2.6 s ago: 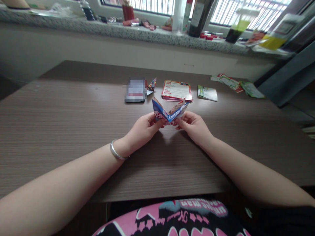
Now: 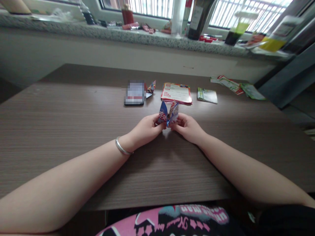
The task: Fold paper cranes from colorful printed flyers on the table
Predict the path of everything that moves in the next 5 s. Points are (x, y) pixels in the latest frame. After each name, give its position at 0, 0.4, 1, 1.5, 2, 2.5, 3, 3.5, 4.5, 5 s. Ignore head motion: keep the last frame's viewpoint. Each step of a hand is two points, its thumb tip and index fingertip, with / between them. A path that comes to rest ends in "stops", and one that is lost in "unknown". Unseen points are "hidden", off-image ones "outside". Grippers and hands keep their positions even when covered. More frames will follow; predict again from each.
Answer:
blue and red folded flyer: (169, 115) (169, 115) (169, 118) (170, 119) (169, 120) (169, 122) (169, 121) (170, 121) (169, 125) (169, 126)
left hand: (168, 123)/(170, 123) (169, 120)/(170, 123) (171, 119)/(166, 116) (171, 120)/(166, 120) (169, 118)/(165, 118) (168, 118)/(167, 112) (170, 117)/(167, 114) (172, 117)/(167, 118) (169, 119)/(168, 119) (169, 120)/(167, 122)
right hand: (168, 126)/(167, 123) (170, 122)/(172, 123) (171, 120)/(175, 121) (171, 119)/(174, 119) (172, 120)/(174, 116) (172, 118)/(173, 118) (171, 118)/(173, 119) (170, 119)/(172, 119) (171, 121)/(172, 123) (171, 121)/(172, 122)

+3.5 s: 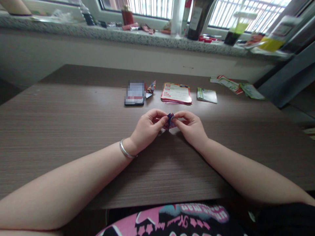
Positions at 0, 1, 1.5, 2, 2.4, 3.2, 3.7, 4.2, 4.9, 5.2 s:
left hand: (172, 118)/(167, 118) (169, 120)/(168, 120) (170, 120)/(168, 122) (169, 122)/(169, 122) (169, 123)/(168, 124) (170, 124)/(170, 120) (171, 123)/(170, 118) (172, 124)/(170, 118) (173, 127)/(173, 117) (173, 128)/(172, 120)

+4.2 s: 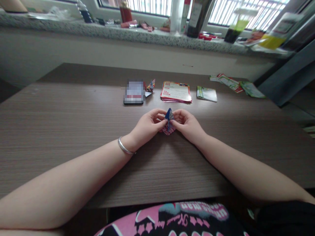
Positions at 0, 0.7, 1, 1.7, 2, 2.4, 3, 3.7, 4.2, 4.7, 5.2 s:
left hand: (172, 122)/(170, 116) (173, 125)/(173, 115) (172, 126)/(171, 118) (167, 120)/(167, 120) (165, 123)/(166, 117) (166, 124)/(166, 117) (166, 126)/(166, 126) (166, 129)/(167, 127) (165, 124)/(167, 120) (170, 121)/(169, 121) (171, 120)/(172, 119)
right hand: (168, 122)/(171, 118) (169, 118)/(175, 115) (170, 117)/(176, 114) (171, 123)/(173, 115) (170, 125)/(171, 114) (171, 125)/(170, 117) (171, 129)/(168, 130) (171, 132)/(172, 134) (175, 123)/(173, 125) (176, 121)/(175, 120) (174, 118)/(173, 118)

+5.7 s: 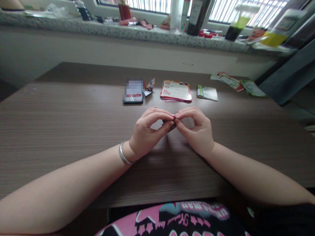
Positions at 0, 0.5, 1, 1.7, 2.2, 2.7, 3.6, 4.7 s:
blue and red folded flyer: (171, 123) (170, 126) (170, 127) (171, 125) (167, 130) (167, 125) (167, 123) (170, 121)
left hand: (173, 123)/(173, 122) (172, 122)/(170, 124) (170, 122)/(168, 118) (172, 126)/(172, 125) (168, 136)/(170, 132) (166, 128)/(168, 124) (168, 131)/(170, 118) (167, 139)/(172, 126)
right hand: (177, 120)/(176, 121) (176, 121)/(175, 120) (175, 121)/(174, 121) (176, 125)/(175, 126) (172, 134)/(171, 133) (170, 132)/(171, 131) (172, 131)/(167, 131) (174, 123)/(170, 114)

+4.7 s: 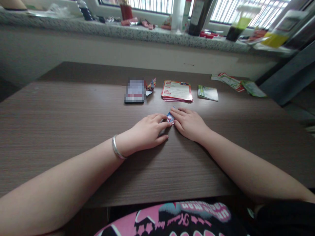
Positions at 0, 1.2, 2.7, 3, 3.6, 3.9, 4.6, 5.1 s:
blue and red folded flyer: (170, 119) (173, 117) (169, 125) stops
left hand: (167, 136)/(172, 124) (167, 136)/(173, 123) (162, 125)/(159, 125) (162, 124)/(164, 121) (164, 125)/(161, 125) (162, 124)/(158, 126) (158, 122)/(155, 126) (157, 122)/(156, 126)
right hand: (174, 121)/(170, 112) (175, 114)/(174, 108) (176, 124)/(176, 125) (175, 125)/(172, 121) (171, 126)/(172, 125) (172, 125)/(174, 127) (182, 126)/(183, 128) (180, 126)/(181, 126)

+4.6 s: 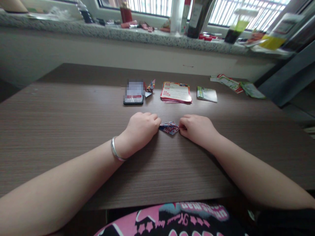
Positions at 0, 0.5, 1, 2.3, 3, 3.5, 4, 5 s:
blue and red folded flyer: (169, 128) (169, 127) (169, 124) (169, 126) (169, 127) (170, 126) (170, 124) (169, 119)
left hand: (157, 124)/(154, 128) (156, 124)/(155, 128) (163, 125)/(160, 126) (163, 128)/(163, 129) (160, 129)/(164, 130) (165, 131)/(166, 127) (166, 131)/(165, 126) (163, 117)/(160, 122)
right hand: (181, 127)/(183, 129) (179, 127)/(180, 127) (178, 125)/(174, 123) (175, 129)/(175, 129) (177, 128)/(177, 130) (176, 129)/(173, 126) (176, 126)/(178, 127) (175, 120)/(178, 125)

